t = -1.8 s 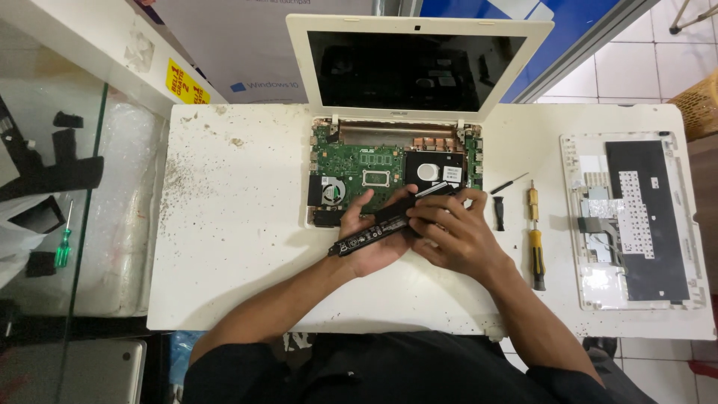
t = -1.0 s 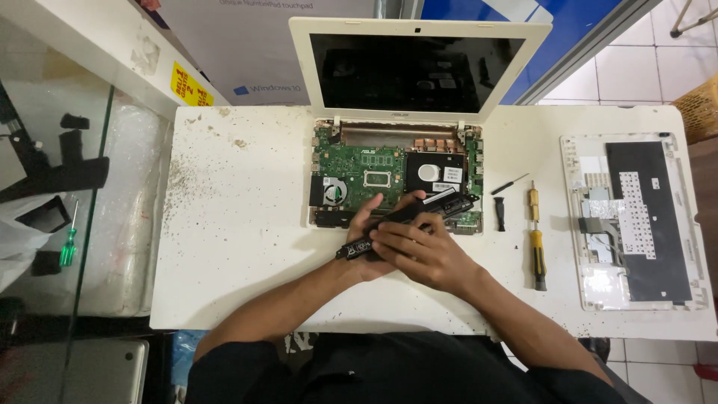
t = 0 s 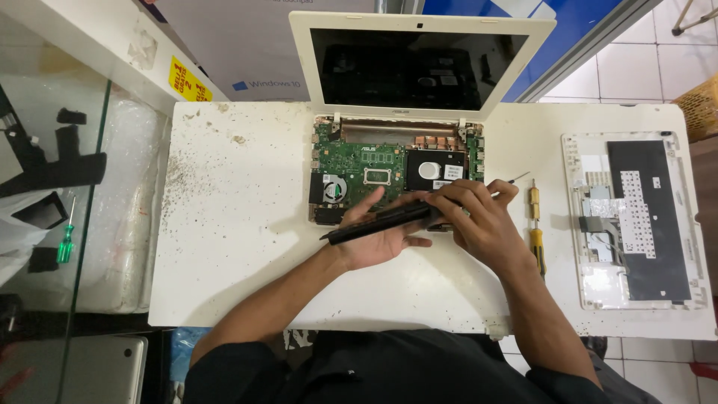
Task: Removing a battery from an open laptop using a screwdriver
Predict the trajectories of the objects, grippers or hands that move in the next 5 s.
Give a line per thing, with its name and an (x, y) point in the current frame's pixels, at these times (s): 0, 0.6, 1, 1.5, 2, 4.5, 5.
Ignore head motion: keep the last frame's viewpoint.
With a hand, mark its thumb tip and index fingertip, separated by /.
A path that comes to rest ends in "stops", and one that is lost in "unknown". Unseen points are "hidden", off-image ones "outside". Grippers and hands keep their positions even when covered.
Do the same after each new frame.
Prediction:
small black wiping cloth: hidden (415, 222) (405, 224) (427, 206) (433, 208) (406, 233) (405, 232)
left hand: (379, 186)/(426, 190) (393, 212)/(438, 194) (369, 215)/(428, 177) (358, 197)/(427, 176) (357, 195)/(425, 174) (363, 192)/(428, 182) (363, 191)/(427, 182)
right hand: (433, 209)/(433, 200) (441, 201)/(437, 199) (421, 227)/(415, 222) (432, 218)/(430, 216) (424, 223)/(431, 207) unknown

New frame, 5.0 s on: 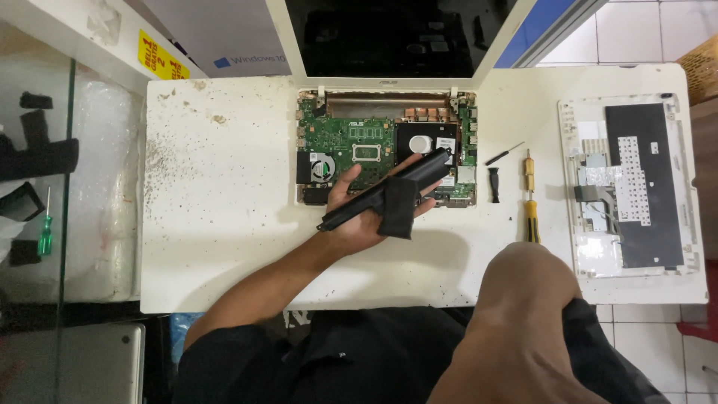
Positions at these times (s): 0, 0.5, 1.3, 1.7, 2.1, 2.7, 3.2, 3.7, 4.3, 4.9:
long black laptop battery: (386, 190) (381, 187) (378, 183) (382, 187) (377, 183) (381, 189) (381, 199) (386, 211) (387, 207) (388, 204)
small black wiping cloth: (397, 208) (395, 199) (384, 200) (385, 193) (373, 195) (361, 207) (322, 220) (320, 227) (340, 225) (335, 233)
left hand: (352, 165)/(419, 154) (351, 159)/(417, 150) (345, 158)/(413, 145) (348, 155)/(418, 149) (348, 155)/(408, 149) (357, 159)/(405, 155) (332, 181)/(329, 183) (350, 189)/(342, 206) (362, 178)/(374, 192) (345, 164)/(392, 181)

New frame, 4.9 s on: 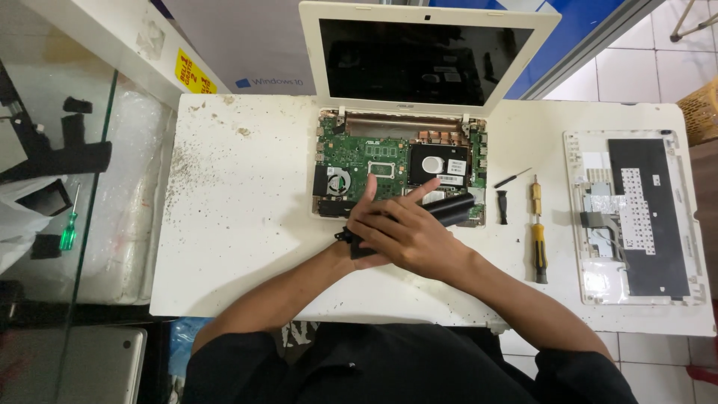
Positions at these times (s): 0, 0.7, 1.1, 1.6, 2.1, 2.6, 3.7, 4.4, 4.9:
long black laptop battery: (407, 220) (427, 211) (422, 216) (416, 218) (390, 220) (383, 218) (405, 204) (412, 213) (412, 223)
small black wiping cloth: (360, 242) (396, 178) (401, 176) (407, 171) (416, 170) (404, 195) (451, 206) (436, 214) (417, 227)
left hand: (368, 179)/(411, 198) (400, 219)/(431, 194) (417, 216)/(426, 213) (410, 217)/(419, 216) (385, 190)/(398, 234) (371, 223)/(392, 230) (381, 186)/(400, 189) (401, 211)/(408, 209) (439, 259)/(435, 210)
right hand: (356, 239)/(352, 227) (392, 179)/(410, 160) (399, 179)/(416, 151) (409, 177)/(420, 153) (414, 167)/(423, 153) (402, 196)/(403, 174) (448, 211)/(446, 190) (436, 225)/(434, 185) (421, 234)/(415, 187)

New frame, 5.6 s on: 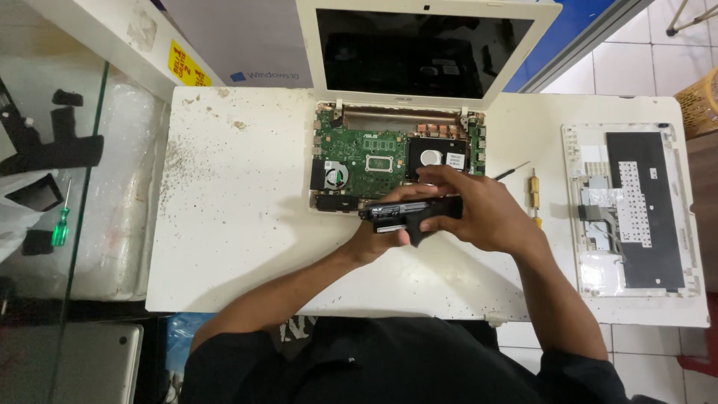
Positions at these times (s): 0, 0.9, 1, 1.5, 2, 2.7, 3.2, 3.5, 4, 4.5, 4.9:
long black laptop battery: (411, 211) (406, 212) (404, 214) (407, 215) (413, 232) (419, 238) (383, 234) (385, 232) (386, 234) (389, 240) (387, 242)
small black wiping cloth: (418, 224) (408, 225) (402, 226) (399, 221) (366, 209) (362, 195) (371, 175) (398, 167) (417, 164) (421, 176) (412, 193)
left hand: (402, 237)/(430, 184) (370, 221)/(424, 178) (373, 226)/(425, 177) (377, 237)/(428, 189) (443, 256)/(443, 256) (429, 254)/(437, 226) (371, 195)/(397, 233) (401, 195)/(391, 223) (418, 220)/(404, 234) (424, 227)/(407, 236) (424, 227)/(404, 236)
right hand: (421, 229)/(418, 172) (414, 229)/(416, 158) (403, 233)/(406, 159) (401, 225)/(398, 179) (365, 216)/(383, 214) (367, 201)/(397, 215) (381, 177)/(402, 186) (397, 177)/(417, 191) (413, 181)/(429, 192) (415, 185)/(430, 173) (423, 192)/(425, 193)

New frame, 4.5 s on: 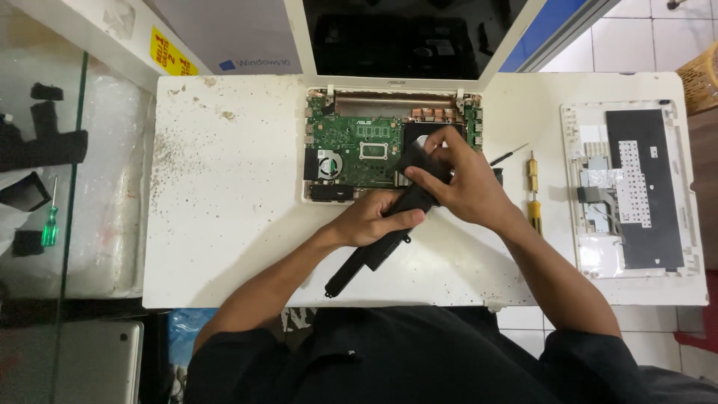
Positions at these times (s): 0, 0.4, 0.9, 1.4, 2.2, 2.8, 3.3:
long black laptop battery: (386, 231) (384, 233) (395, 216) (396, 181) (399, 185) (399, 178) (420, 174)
small black wiping cloth: (417, 164) (409, 181) (440, 156) (463, 155) (418, 192) (401, 187) (402, 197)
left hand: (421, 217)/(404, 226) (422, 216)/(401, 226) (399, 179)/(418, 204) (351, 140)/(420, 138) (373, 173)/(425, 147) (373, 170)/(419, 136) (393, 167)/(432, 132)
right hand: (411, 173)/(427, 160) (420, 180)/(422, 182) (456, 164)/(450, 172) (475, 164)/(470, 170) (433, 191)/(435, 201) (419, 198)/(409, 188) (400, 233)/(408, 190)

